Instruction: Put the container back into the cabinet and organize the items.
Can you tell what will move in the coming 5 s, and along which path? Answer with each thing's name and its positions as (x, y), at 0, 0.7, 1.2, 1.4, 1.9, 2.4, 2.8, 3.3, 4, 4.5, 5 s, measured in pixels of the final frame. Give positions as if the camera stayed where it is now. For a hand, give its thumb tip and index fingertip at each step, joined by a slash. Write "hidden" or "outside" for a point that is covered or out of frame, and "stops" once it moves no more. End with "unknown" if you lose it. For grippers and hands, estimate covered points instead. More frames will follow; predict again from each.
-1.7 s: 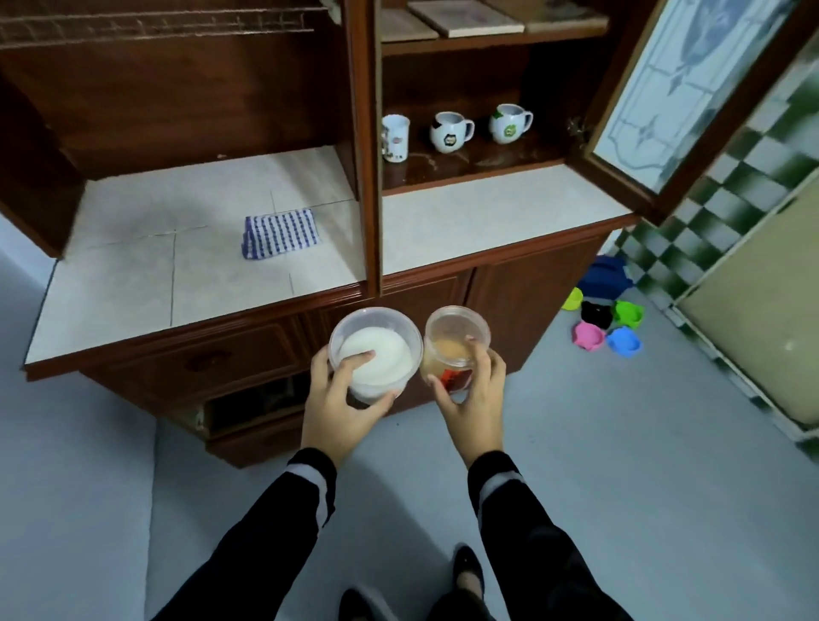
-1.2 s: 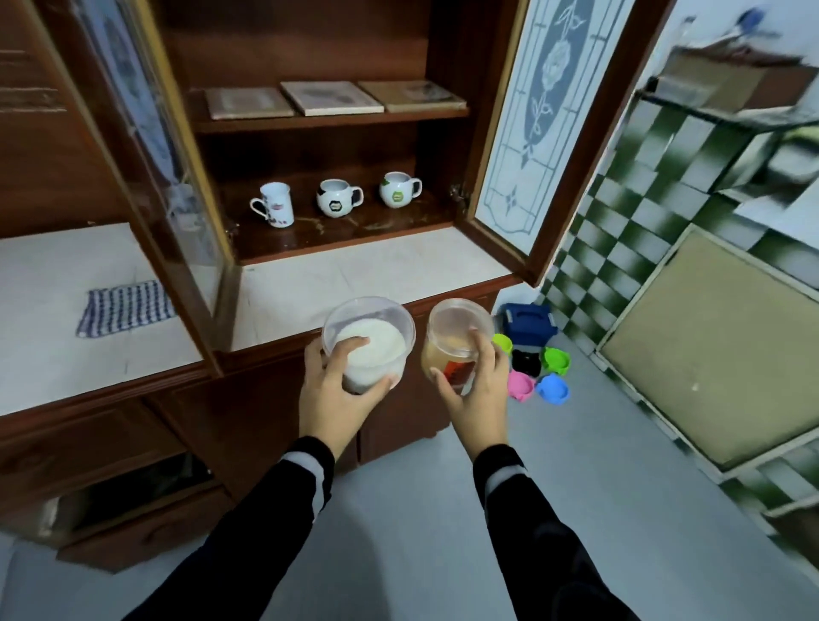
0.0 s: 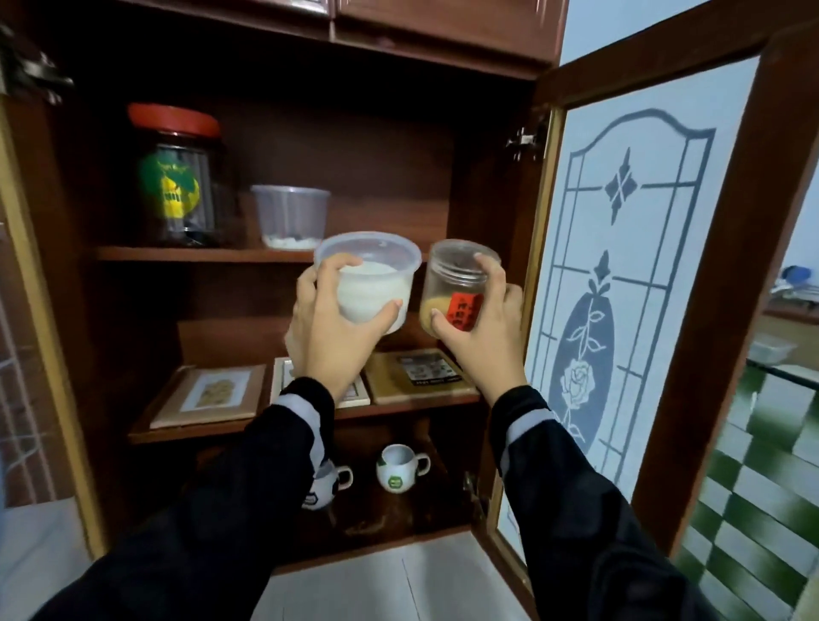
clear tub of white powder: (367, 282) (390, 200) (381, 212) (384, 215) (380, 216) stops
small jar with orange label: (458, 289) (443, 206) (437, 213) stops
left hand: (398, 302)/(357, 264) (407, 204)/(374, 168) (393, 215)/(363, 178) (397, 214)/(362, 178) (395, 234)/(342, 170) (394, 231)/(345, 174) (336, 220)/(301, 179) (316, 226)/(259, 172) (310, 225)/(255, 174) stops
right hand: (435, 310)/(477, 254) (430, 217)/(473, 168) (426, 219)/(469, 187) (426, 221)/(467, 189) (419, 235)/(464, 204) (423, 231)/(465, 201) (362, 225)/(390, 176) (358, 232)/(391, 181) stops

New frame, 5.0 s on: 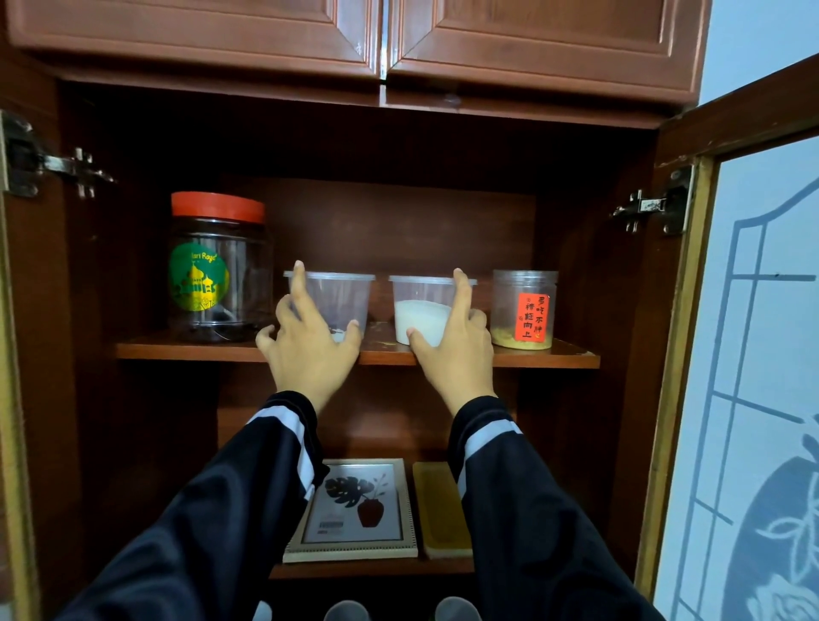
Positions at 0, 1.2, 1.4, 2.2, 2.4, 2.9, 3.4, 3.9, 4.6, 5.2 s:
left hand: (351, 320)/(289, 264) (267, 340)/(236, 288) (255, 343)/(229, 293) (251, 346)/(218, 296) (252, 346)/(217, 296) (334, 360)/(338, 306) (344, 364)/(341, 315) (343, 424)/(333, 367) (362, 527)/(358, 503) (364, 547)/(358, 532)
right hand: (416, 326)/(463, 266) (336, 329)/(348, 280) (325, 335)/(332, 288) (328, 337)/(331, 312) (330, 338)/(333, 312) (402, 342)/(421, 315) (409, 344)/(426, 321) (420, 402)/(430, 367) (450, 521)/(455, 515) (461, 541)/(466, 538)

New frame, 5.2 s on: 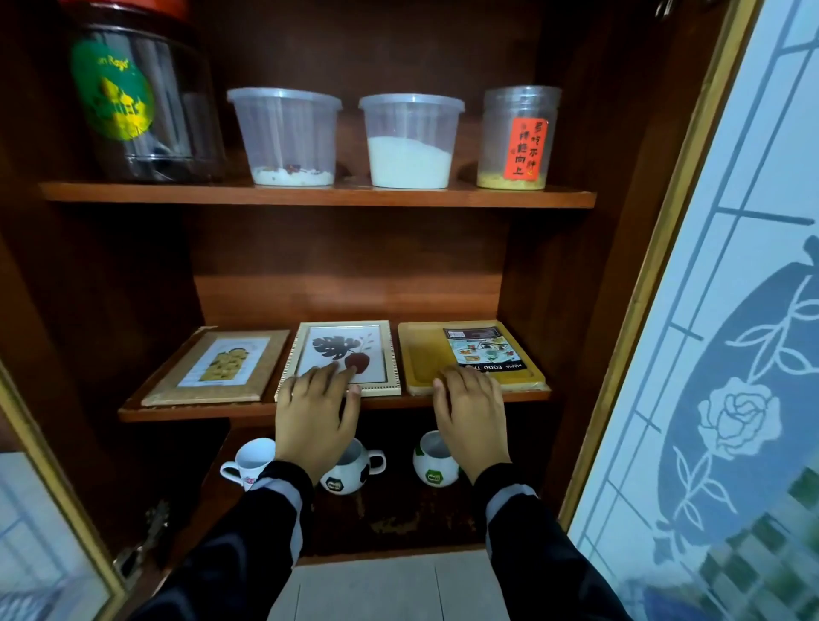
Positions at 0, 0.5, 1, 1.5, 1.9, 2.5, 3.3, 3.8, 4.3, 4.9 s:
white frame with leaf picture: (342, 355) (342, 355) (335, 372) (332, 381) (320, 400) (281, 460) outside outside hidden hidden
yellow wooden food tray: (468, 353) (468, 353) (466, 373) (470, 384) (466, 405) (445, 474) outside outside hidden hidden
left hand: (351, 388)/(346, 379) (349, 396)/(345, 383) (361, 428)/(339, 394) (318, 448)/(344, 405) (305, 458)/(347, 415) (250, 537)/(304, 477) outside unknown
right hand: (441, 381)/(447, 381) (442, 392)/(445, 384) (426, 415)/(455, 378) (474, 429)/(456, 392) (475, 438)/(458, 405) (466, 511)/(447, 466) outside outside unknown

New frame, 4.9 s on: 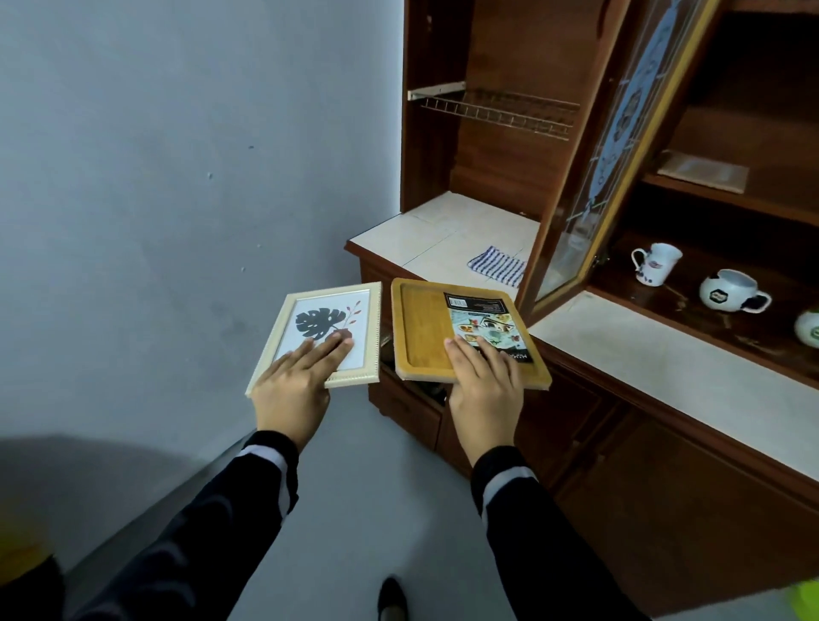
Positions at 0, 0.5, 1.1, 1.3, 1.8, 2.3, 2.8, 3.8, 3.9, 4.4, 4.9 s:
white frame with leaf picture: (320, 337) (348, 259) (396, 237) (405, 231) (411, 226) stops
yellow wooden food tray: (466, 334) (444, 251) (468, 240) (466, 236) (462, 237) stops
left hand: (309, 379)/(346, 346) (343, 276)/(371, 262) (383, 257)/(409, 240) (383, 245)/(413, 234) (396, 230)/(418, 230) (406, 245)/(424, 229) (404, 239)/(423, 230) (407, 242)/(414, 241) (410, 243)/(417, 244) (424, 277)/(434, 276) (467, 381)/(485, 370)
right hand: (466, 368)/(455, 340) (444, 271)/(432, 255) (459, 255)/(456, 239) (453, 243)/(453, 234) (446, 239)/(447, 236) (444, 248)/(446, 249) (431, 247)/(449, 232) (420, 252)/(443, 252) (421, 254)/(445, 255) (435, 298)/(462, 303) (475, 416)/(516, 431)

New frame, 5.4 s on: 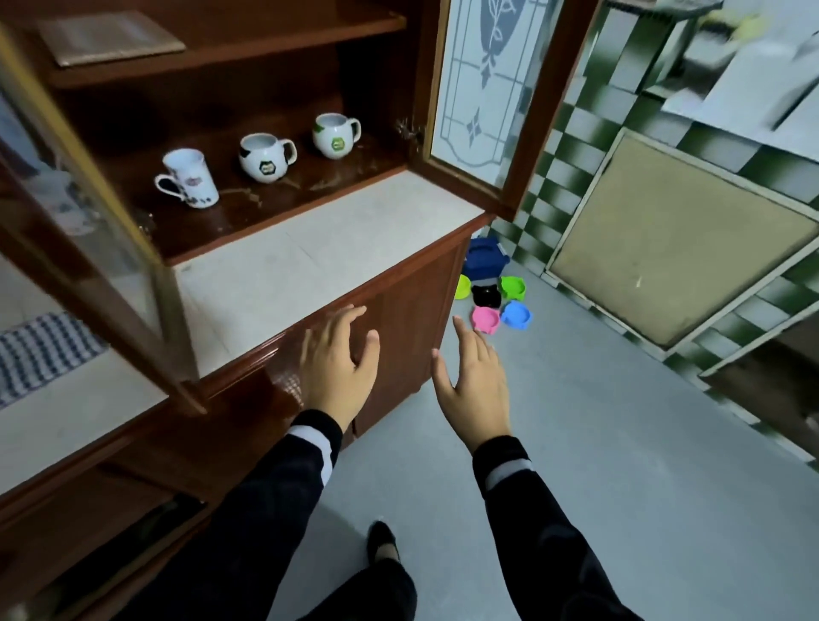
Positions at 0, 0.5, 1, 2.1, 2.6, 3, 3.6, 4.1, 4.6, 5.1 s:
brown frame with yellow picture: (109, 36) (109, 36) (109, 36) (109, 36) (122, 44) (137, 54) (180, 70) (250, 157) (297, 242) (329, 366)
left hand: (370, 333)/(363, 314) (359, 218)/(352, 203) (281, 141)/(267, 139) (99, 119)/(14, 51) (93, 125)/(4, 48) (121, 127)/(32, 64) (182, 160)/(116, 157) (239, 235)/(193, 243) (288, 302)/(250, 315) (306, 450)/(258, 467)
right hand: (436, 351)/(457, 321) (412, 221)/(422, 198) (353, 131)/(342, 114) (131, 76)/(119, 47) (152, 82)/(119, 48) (185, 100)/(142, 59) (230, 87)/(195, 66) (291, 155)/(263, 157) (334, 240)/(309, 242) (371, 356)/(344, 369)

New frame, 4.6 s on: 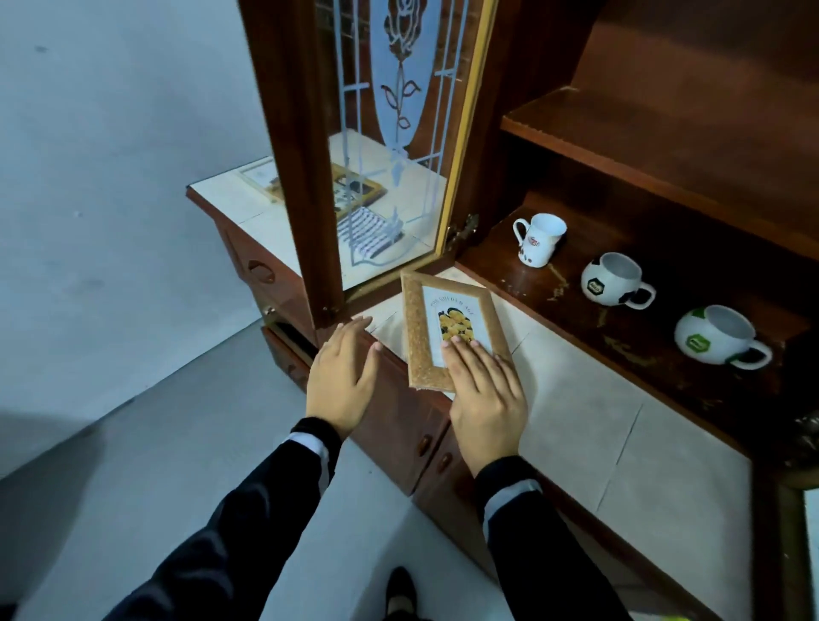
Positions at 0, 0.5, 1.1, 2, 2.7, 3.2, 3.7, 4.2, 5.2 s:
brown frame with yellow picture: (454, 332) (319, 397) (189, 343) (257, 202) (302, 174) (316, 187) (305, 177) stops
left hand: (377, 343)/(370, 322) (228, 395)/(233, 368) (75, 356)/(92, 332) (187, 181)/(205, 178) (260, 148)/(283, 156) (273, 158)/(296, 165) (294, 163)/(304, 158) (321, 190)/(338, 176) (320, 193)/(339, 181)
right hand: (468, 365)/(451, 340) (328, 440)/(308, 412) (199, 387)/(166, 356) (252, 217)/(245, 201) (281, 181)/(286, 175) (282, 209)/(296, 185) (300, 179)/(320, 176) (335, 242)/(358, 214) (358, 227)/(383, 233)

